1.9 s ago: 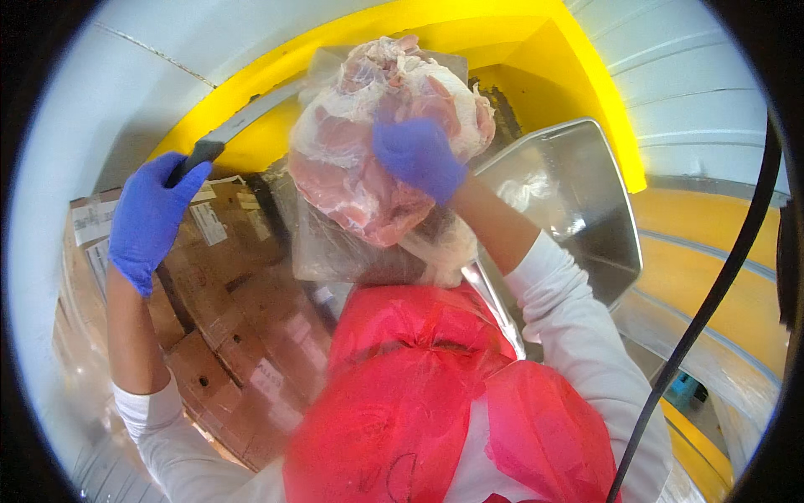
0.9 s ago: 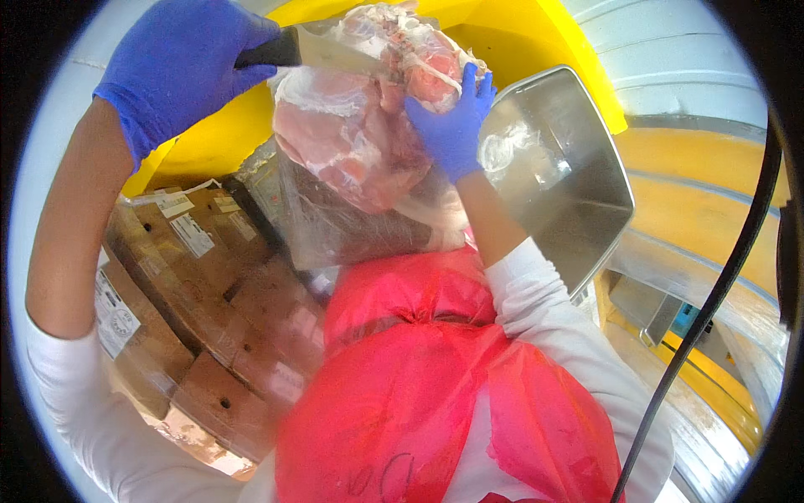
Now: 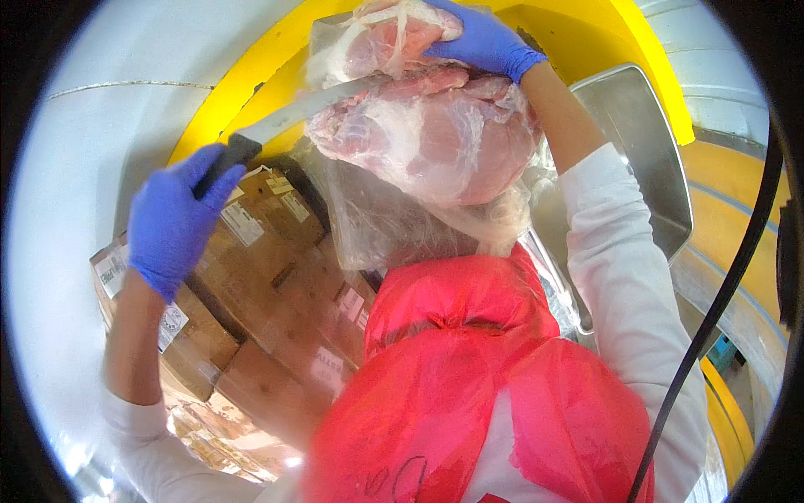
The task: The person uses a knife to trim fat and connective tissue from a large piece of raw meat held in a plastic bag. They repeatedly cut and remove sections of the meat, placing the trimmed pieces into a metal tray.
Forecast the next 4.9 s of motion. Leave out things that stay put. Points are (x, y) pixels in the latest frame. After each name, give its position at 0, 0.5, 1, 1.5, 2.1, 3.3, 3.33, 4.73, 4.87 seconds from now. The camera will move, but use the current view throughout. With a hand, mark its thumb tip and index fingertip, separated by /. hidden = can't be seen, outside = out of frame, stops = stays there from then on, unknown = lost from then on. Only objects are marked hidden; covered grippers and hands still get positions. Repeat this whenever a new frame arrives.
large knife with black handle: (283, 121) (337, 135) (321, 148) (307, 89) (340, 142) (310, 175) (308, 177) (313, 160) (319, 156)
large piece of raw meat: (421, 107) (428, 106) (422, 107) (398, 106) (426, 105) (427, 113) (423, 112) (428, 105) (427, 101)
left hand: (230, 175)/(214, 155) (315, 200)/(300, 187) (277, 195)/(301, 209) (250, 105)/(214, 106) (324, 197)/(303, 182) (295, 257)/(282, 244) (296, 258)/(283, 245) (296, 221)/(274, 222) (313, 211)/(287, 213)
right hand: (428, 51)/outside (425, 24)/outside (414, 11)/(401, 1) (398, 4)/(396, 5) (438, 23)/(429, 8) (415, 69)/(401, 66) (415, 71)/(403, 67) (362, 18)/(383, 16) (366, 13)/(385, 12)

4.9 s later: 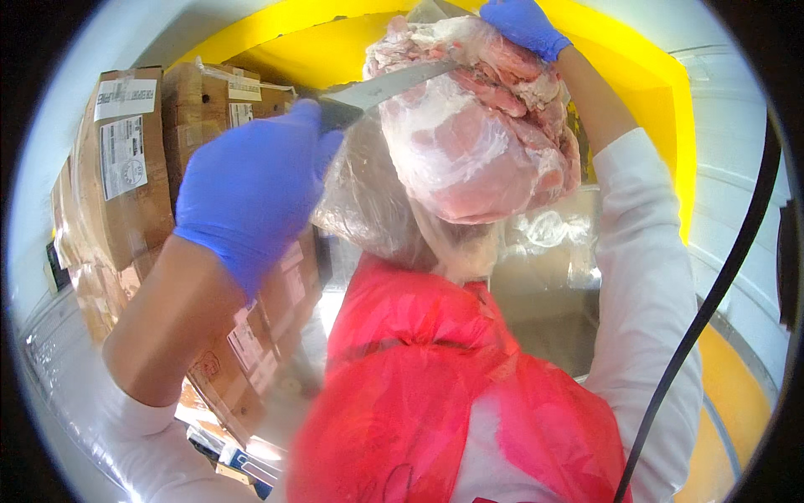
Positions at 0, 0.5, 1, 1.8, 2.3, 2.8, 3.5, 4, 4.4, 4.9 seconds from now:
large knife with black handle: (371, 93) (426, 108) (429, 116) (382, 121) (338, 135) (345, 141) (380, 89) (386, 61) (414, 65) (418, 129)
large piece of raw meat: (475, 117) (471, 111) (474, 112) (470, 113) (465, 113) (474, 113) (482, 114) (470, 119) (474, 126) (459, 123)
left hand: (333, 135)/(306, 125) (402, 164)/(377, 147) (397, 176)/(396, 178) (337, 175)/(334, 166) (304, 201)/(310, 189) (309, 205)/(314, 193) (340, 134)/(325, 108) (315, 102)/(310, 56) (365, 105)/(355, 74) (389, 190)/(384, 205)
right hand: (479, 16)/(494, 26) (512, 20)/(519, 24) (546, 42)/(553, 35) (506, 43)/(517, 36) (490, 60)/(491, 51) (491, 47)/(490, 38) (528, 23)/(531, 23) (518, 37)/(522, 41) (538, 41)/(531, 45) (535, 52)/(536, 53)

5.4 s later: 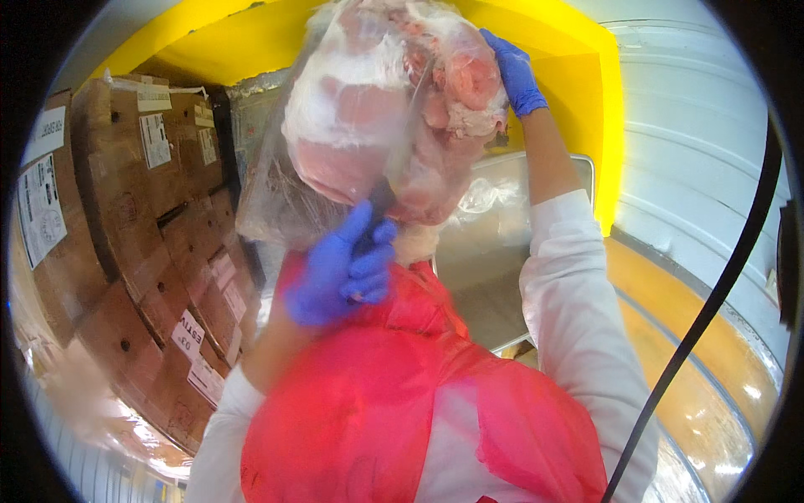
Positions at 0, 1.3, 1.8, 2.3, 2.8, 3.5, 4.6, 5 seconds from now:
large knife with black handle: (400, 151) (427, 161) (393, 142) (341, 115) (369, 121) (375, 152) (286, 128) (237, 47)
large piece of raw meat: (392, 111) (392, 111) (386, 91) (384, 94) (386, 86) (372, 103) stops
left hand: (364, 201)/(382, 238) (436, 221)/(423, 219) (357, 56)/(305, 52) (287, 167)/(256, 152) (341, 165)/(313, 160) (335, 200)/(347, 236) (266, 219)/(268, 228) (245, 113)/(244, 117)
right hand: (485, 38)/(479, 33) (499, 58)/(495, 56) (499, 76)/(490, 82) (504, 85)/(497, 88) (498, 92)/(497, 94) (486, 75)/(487, 75) (446, 41)/(448, 49) (446, 38)/(446, 47)

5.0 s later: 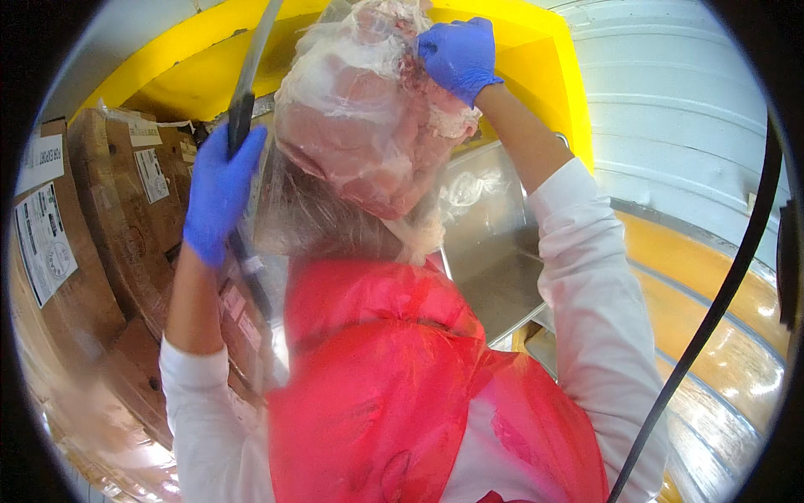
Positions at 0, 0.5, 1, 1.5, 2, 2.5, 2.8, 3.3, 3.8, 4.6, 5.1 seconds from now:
large knife with black handle: (250, 69) outside (247, 91) (200, 141) (249, 157) (276, 83) (308, 69) (189, 180) (162, 146) (212, 210) (236, 194)
large piece of raw meat: (371, 109) (375, 103) (386, 123) (380, 135) (369, 135) (358, 145) (358, 138) (354, 147) (381, 140) (376, 140) (375, 147)
left hand: (265, 130)/(261, 136) (323, 49)/(333, 50) (269, 172)/(271, 175) (173, 244)/(163, 222) (197, 242)/(179, 210) (190, 108)/(165, 106) (185, 125)/(172, 103) (105, 216)/(124, 141) (79, 241)/(77, 200) (145, 286)/(159, 225) (170, 278)/(171, 222)
right hand: (428, 48)/(428, 56) (439, 32)/(438, 31) (400, 78)/(401, 40) (355, 83)/(348, 61) (355, 9)/(362, 10) (341, 4)/(350, 4) (346, 6)/(354, 5) (367, 38)/(372, 31) (331, 129)/(309, 122) (452, 75)/(445, 68) (382, 93)/(372, 49)

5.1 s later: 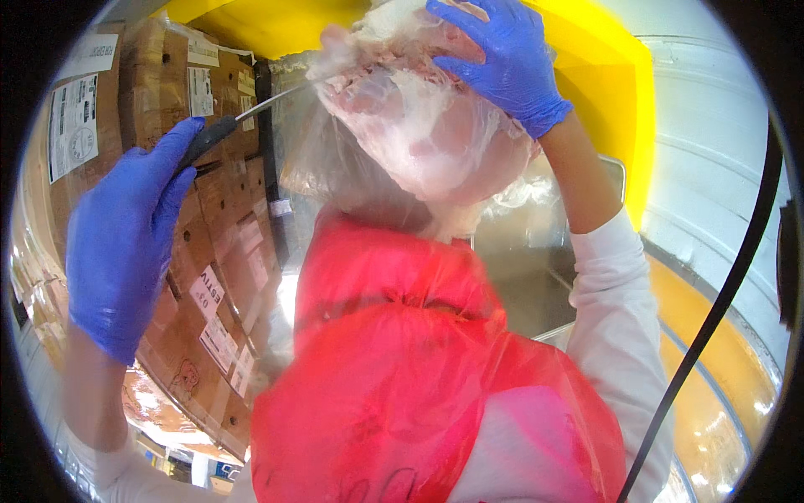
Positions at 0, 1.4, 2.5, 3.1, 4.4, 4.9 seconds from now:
large knife with black handle: (261, 107) (351, 101) (321, 26) (375, 72) (333, 40) (318, 85)
large piece of raw meat: (425, 101) (433, 88) (429, 84) (433, 82) (442, 80) (438, 76)
left hand: (170, 176)/(187, 121) (336, 186)/(329, 147) (243, 68)/(267, 37) (354, 150)/(349, 112) (287, 101)/(298, 71) (291, 155)/(288, 123)
right hand: (445, 48)/(442, 1) (454, 34)/outside (453, 27)/outside (473, 28)/(501, 4) (478, 29)/(502, 9) (432, 15)/outside

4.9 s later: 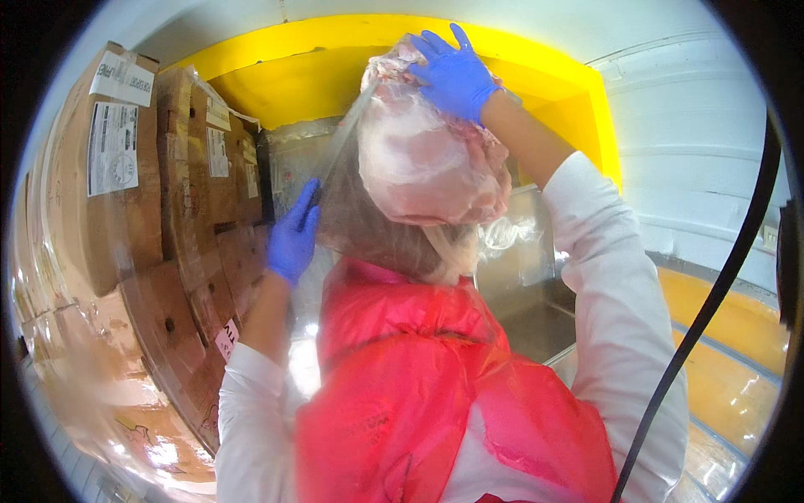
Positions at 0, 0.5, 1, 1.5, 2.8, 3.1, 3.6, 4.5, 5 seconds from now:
large knife with black handle: (337, 148) (346, 153) (349, 146) (328, 129) hidden hidden hidden hidden hidden
large piece of raw meat: (432, 136) (433, 134) (432, 140) (435, 143) (439, 139) (432, 142) (427, 144) (443, 153) (430, 151)
left hand: (316, 210)/(313, 181) (328, 214)/(325, 186) (329, 216)/(327, 186) (305, 202)/(302, 170) (447, 111)/(433, 95) (432, 99)/(421, 95) (425, 99)/(404, 93) (465, 120)/(436, 95) (420, 94)/(408, 86)
right hand: (424, 85)/(407, 69) (434, 78)/(422, 80) (451, 101)/(444, 99) (462, 112)/(456, 109) (464, 116)/(489, 74) (452, 103)/(465, 68) (452, 95)/(460, 69) (468, 86)/(468, 82) (471, 88)/(475, 82)

